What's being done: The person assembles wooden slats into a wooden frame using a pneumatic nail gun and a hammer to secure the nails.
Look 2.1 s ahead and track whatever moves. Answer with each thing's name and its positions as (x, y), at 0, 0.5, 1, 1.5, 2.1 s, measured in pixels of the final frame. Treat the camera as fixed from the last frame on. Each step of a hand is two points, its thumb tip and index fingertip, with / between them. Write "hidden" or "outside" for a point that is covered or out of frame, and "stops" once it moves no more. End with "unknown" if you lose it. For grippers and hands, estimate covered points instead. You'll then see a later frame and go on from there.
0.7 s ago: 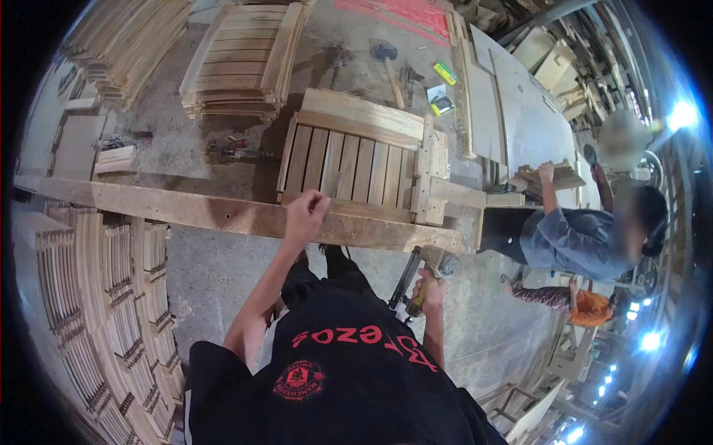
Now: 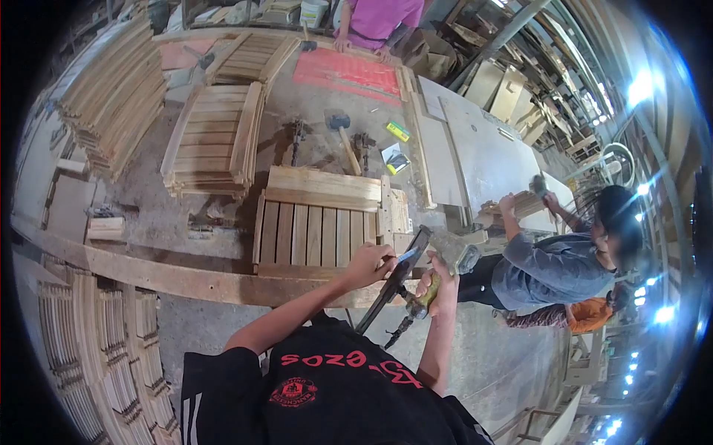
pneumatic nail gun: (423, 281) (424, 252) (416, 252) (421, 245) (400, 250)
left hand: (393, 262)/(391, 259) (407, 225)/(401, 222) (388, 232)/(373, 245) (362, 228)/(384, 237) (373, 234)/(386, 245)
right hand: (435, 260)/(430, 255) (437, 226)/(430, 224) (439, 238)/(426, 234) (443, 238)/(430, 230) (414, 252)/(415, 257)

